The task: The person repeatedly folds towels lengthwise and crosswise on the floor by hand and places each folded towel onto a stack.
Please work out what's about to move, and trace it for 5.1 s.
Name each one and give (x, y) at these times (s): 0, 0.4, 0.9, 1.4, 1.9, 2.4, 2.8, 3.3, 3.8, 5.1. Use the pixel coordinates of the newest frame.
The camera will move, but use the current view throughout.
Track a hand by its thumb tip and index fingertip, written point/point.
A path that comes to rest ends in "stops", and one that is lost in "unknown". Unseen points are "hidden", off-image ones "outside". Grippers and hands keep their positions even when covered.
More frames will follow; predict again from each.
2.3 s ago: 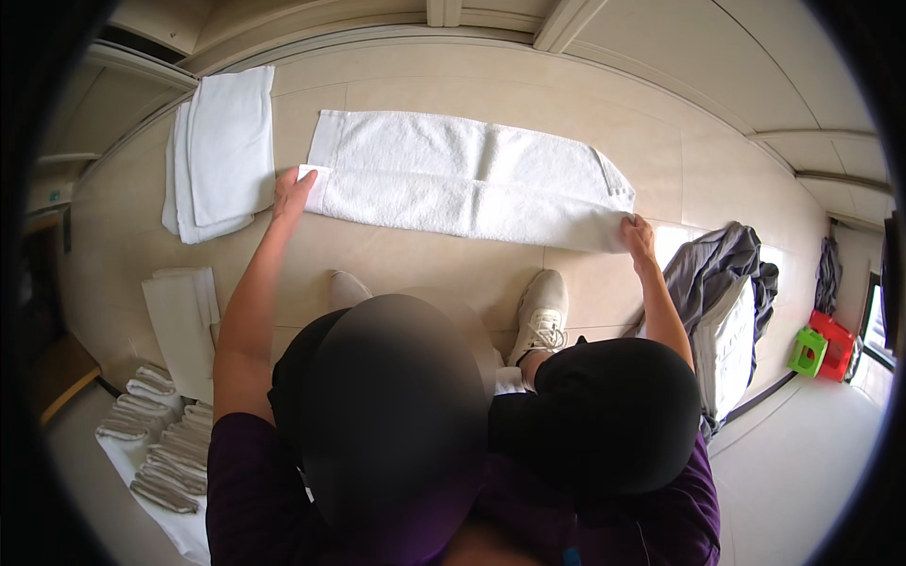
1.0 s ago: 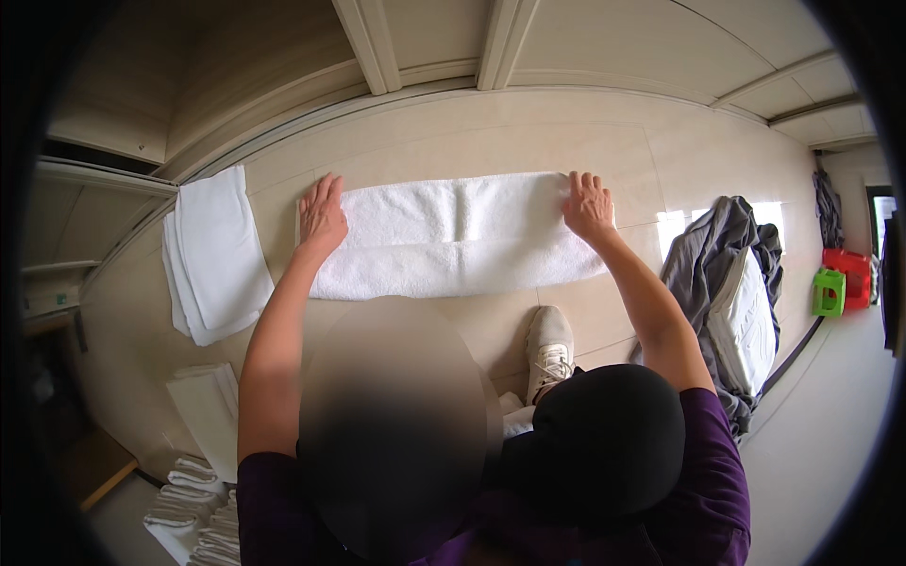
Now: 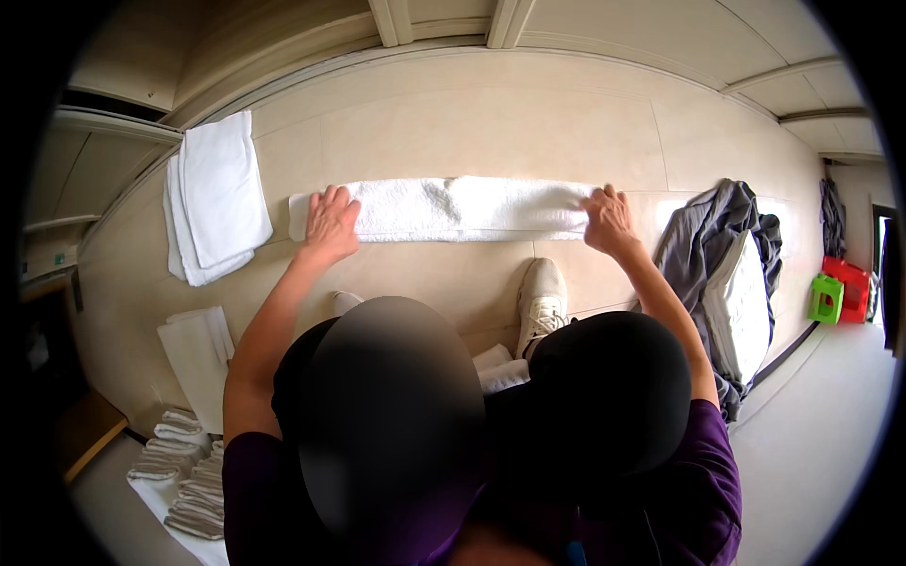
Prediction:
white towel: (456, 208) (474, 211) (455, 211) (433, 207) (426, 212) (419, 216) (414, 194) (412, 202) (437, 230) (272, 356)
left hand: (350, 224)/(353, 213) (423, 224)/(421, 188) (479, 249)/(487, 206) (442, 178)/(462, 185) (439, 198)/(423, 188) (466, 270)/(469, 216) (433, 229)/(428, 212) (410, 220)/(408, 219) (433, 218)/(424, 180) (250, 397)/(257, 377)
right hand: (594, 219)/(582, 205) (559, 211)/(573, 179) (617, 207)/(621, 199) (505, 183)/(519, 175) (514, 181)/(515, 181) (503, 240)/(513, 241) (466, 180)/(464, 201) (447, 214)/(459, 211) (472, 234)/(478, 210) (527, 258)/(515, 243)

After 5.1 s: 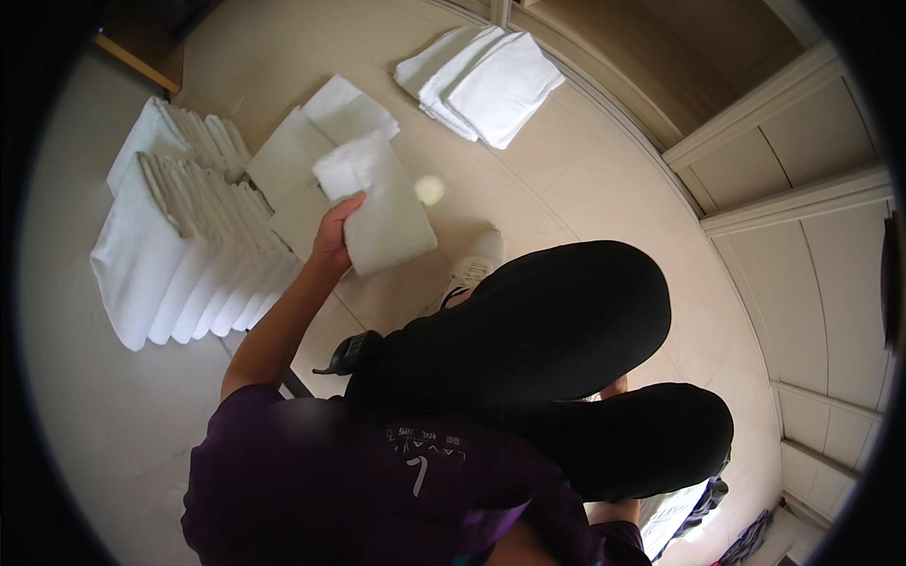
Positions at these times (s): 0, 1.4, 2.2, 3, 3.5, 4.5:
white towel: (377, 202) (343, 120) stops
white towel: (504, 89) (504, 89) (509, 82) (606, 336) (596, 269) (598, 274)
left hand: (352, 199)/(371, 197) (391, 166)/(391, 159) (512, 116)/(512, 108) (539, 263)/(542, 253) (511, 211)/(523, 206) (493, 203)/(504, 203)
right hand: (598, 344)/(594, 331) (583, 348)/(586, 340) (600, 332)/(600, 318) (684, 362)/(679, 366) (619, 371)/(624, 361) (629, 383)/(633, 376)

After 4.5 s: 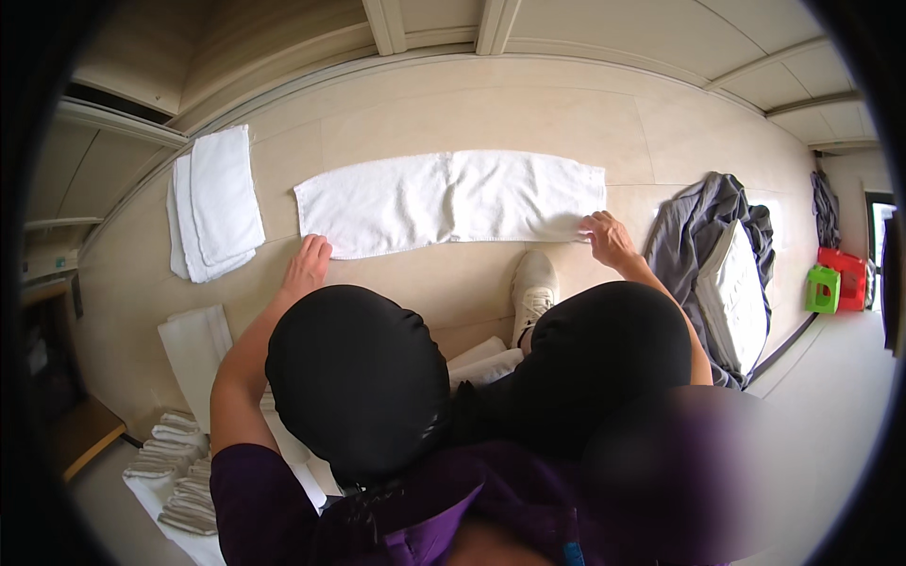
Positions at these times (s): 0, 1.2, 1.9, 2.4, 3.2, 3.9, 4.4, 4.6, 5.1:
white towel: (453, 198) (447, 167) (447, 156) (457, 181) (451, 176) (452, 183) (447, 195) (451, 205) (439, 208)
left hand: (321, 259)/(326, 250) (364, 257)/(372, 241) (313, 227)/(328, 220) (314, 209)/(318, 208) (355, 218)/(346, 190) (340, 155)/(344, 136) (305, 219)/(312, 207) (308, 232)/(315, 224) (475, 221)/(475, 185)
right hand: (587, 236)/(584, 228) (574, 235)/(567, 216) (612, 206)/(606, 201) (606, 195)/(604, 194) (559, 207)/(574, 180) (563, 138)/(555, 130) (592, 207)/(588, 203) (586, 223)/(581, 218) (484, 220)/(477, 187)

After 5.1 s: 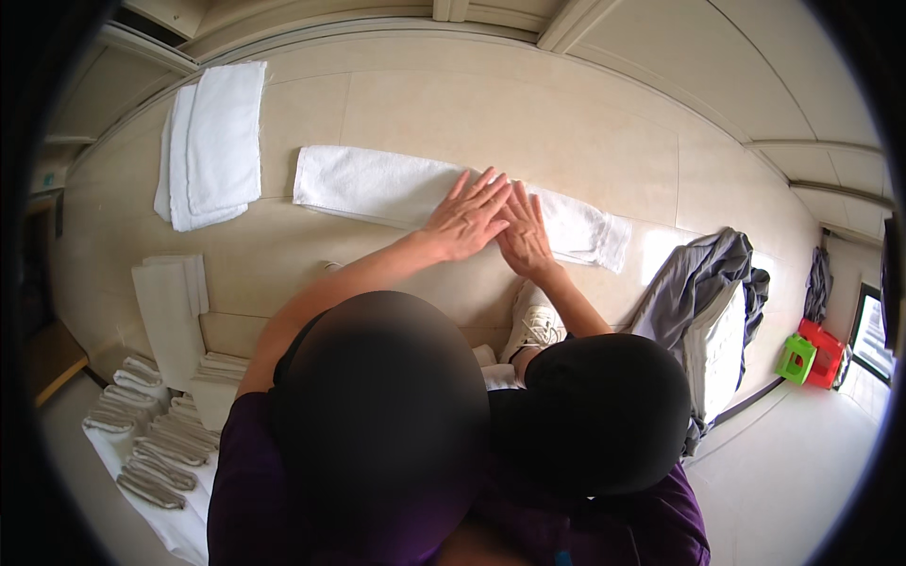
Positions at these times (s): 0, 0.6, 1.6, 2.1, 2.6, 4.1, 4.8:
white towel: (460, 201) (470, 191) (512, 186) (529, 189) (535, 187) (488, 220) (487, 230)
left hand: (492, 221)/(501, 183) (328, 189)/(320, 161) (462, 156)/(452, 114) (449, 177)/(458, 147) (475, 202)/(478, 165) (492, 231)/(499, 188) (450, 220)/(440, 216)
right hand: (500, 221)/(501, 185) (607, 202)/(614, 172) (509, 196)/(516, 167) (541, 193)/(545, 174) (497, 223)/(506, 179) (502, 230)/(512, 194) (503, 227)/(489, 213)

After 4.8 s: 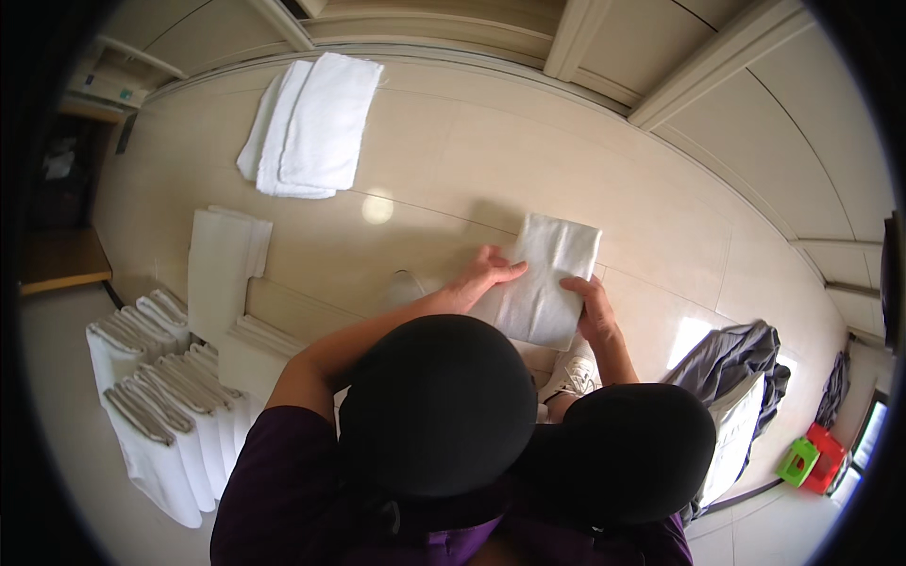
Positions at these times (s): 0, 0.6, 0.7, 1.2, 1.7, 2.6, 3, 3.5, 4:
white towel: (549, 280) (385, 236) (291, 243) (232, 238) (218, 242) stops
white towel: (331, 122) (331, 122) (331, 122) (331, 122) (331, 122) (491, 250) (547, 312) (541, 239) (540, 240)
left hand: (521, 263)/(510, 257) (351, 238)/(365, 220) (255, 248)/(268, 234) (213, 247)/(222, 241) (256, 199)/(249, 188) (527, 267)/(534, 249) (453, 289)/(453, 272) (439, 228)/(446, 210) (403, 232)/(417, 224)
right hand: (566, 280)/(555, 265) (584, 306)/(593, 285) (591, 315)/(596, 297) (600, 329)/(599, 323) (595, 330)/(594, 324) (554, 270)/(543, 236) (643, 307)/(638, 304) (628, 317)/(627, 305) (642, 322)/(640, 315)

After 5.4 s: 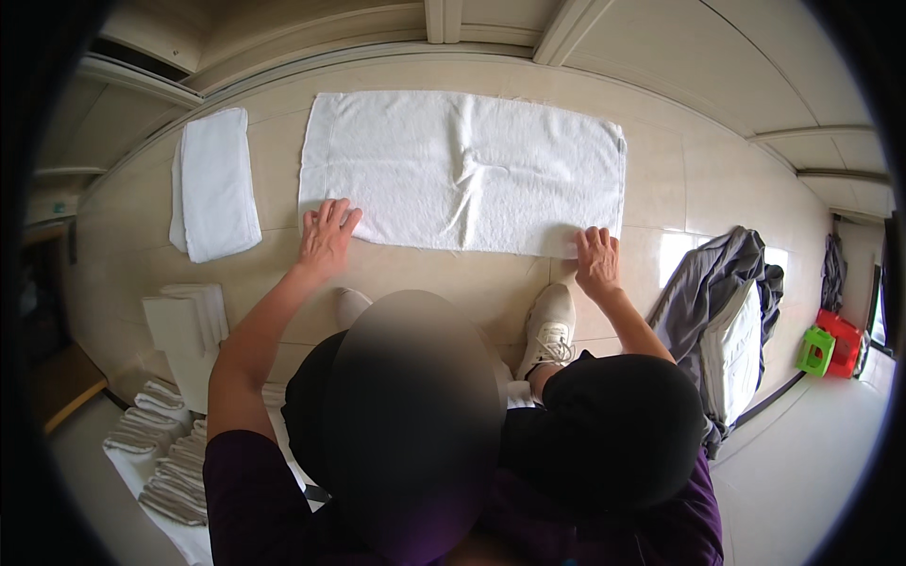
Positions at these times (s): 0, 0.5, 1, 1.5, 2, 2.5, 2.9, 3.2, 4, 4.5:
white towel: (466, 171) (472, 188) (471, 190) (469, 186) (464, 194) (469, 212) (474, 212) (469, 213) (437, 208) (431, 212)
left hand: (343, 236)/(355, 216) (309, 228)/(314, 224) (317, 187)/(309, 194) (340, 191)/(335, 164) (336, 157)/(339, 146) (320, 211)/(330, 206) (434, 230)/(444, 193) (396, 215)/(386, 178) (447, 187)/(467, 188) (445, 195)/(431, 184)
right hand: (585, 254)/(578, 240) (630, 244)/(624, 241) (622, 220)/(627, 218) (621, 196)/(627, 178) (617, 182)/(611, 174) (619, 240)/(614, 237) (523, 226)/(526, 190) (600, 227)/(609, 199) (534, 211)/(546, 202) (524, 179)/(521, 175)

